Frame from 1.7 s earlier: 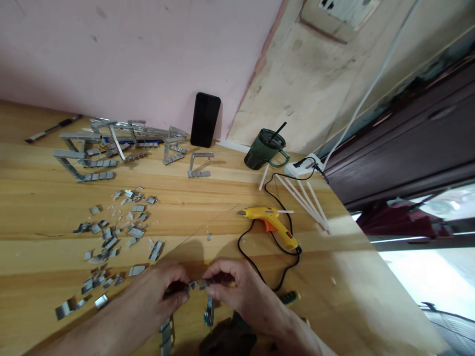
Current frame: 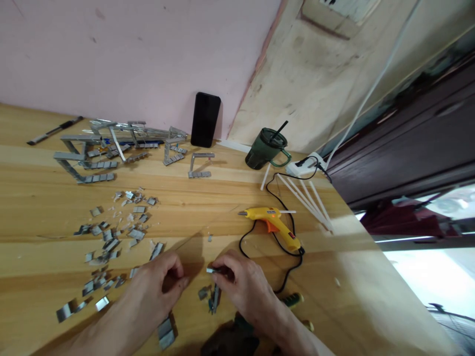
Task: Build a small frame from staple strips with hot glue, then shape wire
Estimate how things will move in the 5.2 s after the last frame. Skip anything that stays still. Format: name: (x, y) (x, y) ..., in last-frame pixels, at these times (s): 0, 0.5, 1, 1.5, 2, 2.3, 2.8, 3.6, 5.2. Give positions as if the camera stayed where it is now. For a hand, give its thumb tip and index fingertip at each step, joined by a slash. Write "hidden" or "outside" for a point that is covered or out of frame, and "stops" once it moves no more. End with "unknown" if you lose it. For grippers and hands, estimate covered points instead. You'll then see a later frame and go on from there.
wide gray staple-strip frame: (165, 328) (163, 321) (162, 324) (176, 318) (183, 316) (180, 320) (181, 316) (171, 315) hidden
staple-strip frame with blue bead: (215, 295) (218, 279) (213, 279) (207, 280) (201, 280) stops
small staple strip piece: (203, 293) (206, 301) (203, 304) (197, 306) (194, 292) (192, 292) (201, 287) (188, 309) (199, 300)
left hand: (180, 273)/(180, 282) (148, 293)/(161, 286) (143, 304)/(154, 311) (165, 304)/(173, 307) (170, 303)/(174, 304) (174, 304)/(175, 306) (177, 301)/(180, 302) (182, 314)/(182, 318) unknown
right hand: (216, 274)/(211, 271) (210, 299)/(207, 300) (209, 311)/(207, 308) (199, 309)/(198, 307) (203, 297)/(190, 291) (200, 298)/(185, 288) (204, 289)/(195, 287) (191, 305)/(191, 300) (204, 301)/(201, 294)

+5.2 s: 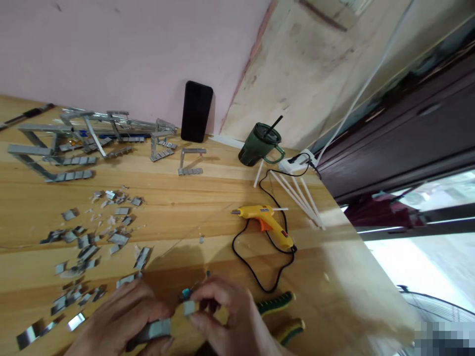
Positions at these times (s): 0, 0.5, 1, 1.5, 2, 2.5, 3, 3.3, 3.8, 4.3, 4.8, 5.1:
yellow hot glue gun: (265, 218) (265, 218) (264, 216) (230, 245) (222, 250) (223, 250) (223, 251) (223, 250) stops
small staple strip piece: (189, 308) (218, 263) (217, 263) hidden hidden hidden hidden hidden hidden hidden hidden hidden
right hand: (194, 311)/(190, 304) (228, 266)/(222, 264) (256, 221)/(269, 218) (235, 255)/(244, 241) (229, 264)/(238, 247) (229, 265)/(237, 249) (231, 266)/(239, 249) (231, 265)/(239, 249) stops

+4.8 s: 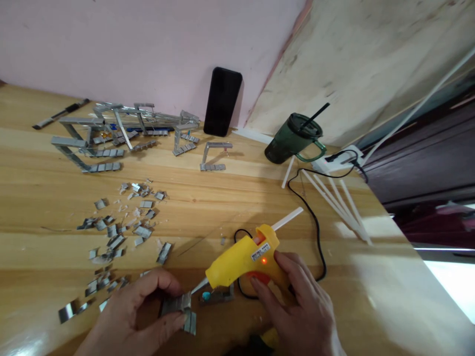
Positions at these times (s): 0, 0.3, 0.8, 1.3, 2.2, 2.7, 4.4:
yellow hot glue gun: (252, 256) (253, 257) (252, 260) (254, 262) (253, 257) (253, 263) (300, 230)
wide gray staple-strip frame: (178, 306) (179, 306) (178, 304) (178, 303) (178, 303) (178, 300) (186, 290)
left hand: (178, 307)/(179, 300) (183, 309)/(179, 304) (187, 306)/(180, 301) (189, 305)/(181, 299) (190, 308)/(181, 301) (191, 305)/(179, 296) (188, 273)/(195, 275)
right hand: (258, 271)/(267, 254) (257, 273)/(267, 258) (257, 277)/(267, 259) (259, 278)/(269, 263) (259, 273)/(269, 258) (258, 278)/(268, 261) (239, 263)/(235, 269)

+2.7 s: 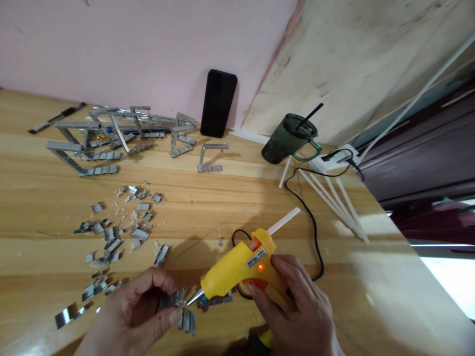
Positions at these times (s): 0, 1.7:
yellow hot glue gun: (249, 263) (296, 229)
wide gray staple-strip frame: (174, 302) (183, 291)
left hand: (188, 307)/(175, 298) (186, 274)/(193, 277)
right hand: (254, 278)/(264, 261) (236, 264)/(233, 269)

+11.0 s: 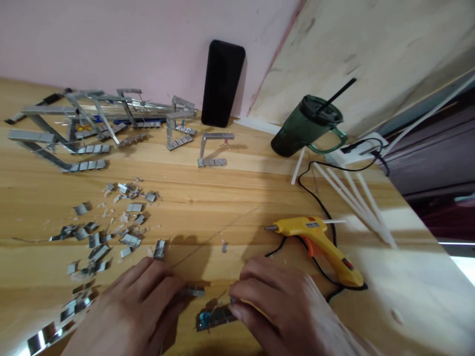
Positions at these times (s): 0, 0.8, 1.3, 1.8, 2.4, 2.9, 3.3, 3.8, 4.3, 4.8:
wide gray staple-strip frame: hidden (194, 295) hidden hidden hidden hidden (181, 297) (164, 334) stops
right hand: (238, 290)/(231, 307) (211, 292)/(214, 301) (211, 289)/(214, 298) (208, 290)/(213, 300) (210, 289)/(214, 303) (212, 291)/(217, 296) (237, 306)/(236, 319) (242, 324)/(223, 317) (298, 292)/(280, 286) (233, 308)/(241, 314)

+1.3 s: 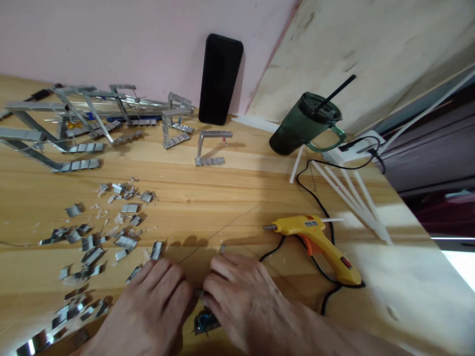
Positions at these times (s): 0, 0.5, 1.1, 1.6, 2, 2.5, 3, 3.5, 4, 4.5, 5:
wide gray staple-strip frame: hidden hidden hidden hidden (178, 301) (160, 341) stops
staple-strip frame with blue bead: (207, 321) (207, 321) (207, 321) (207, 321) (207, 321) (207, 321) (207, 321) (214, 322) (245, 347) (213, 347) outside
small staple strip piece: (199, 294) (199, 294) (200, 293) (199, 294) (197, 293) (202, 304) (202, 304) (202, 304) (202, 304) hidden hidden
left hand: (185, 294)/(186, 302) (185, 294)/(189, 304) (180, 295)/(192, 297) (187, 293)/(188, 300) (186, 293)/(187, 291) (177, 296)/(179, 285) (171, 295)/(178, 286) (185, 299)/(192, 296) (188, 314)/(197, 309) (201, 346)/(212, 352) outside
right hand: (209, 291)/(213, 300) (207, 291)/(212, 302) (209, 291)/(212, 305) (210, 293)/(215, 298) (236, 308)/(235, 321) (241, 326)/(222, 319) (298, 295)/(279, 289) (231, 310)/(239, 315) (247, 305)/(243, 318) (232, 318)/(227, 319) (232, 337)/(226, 310)

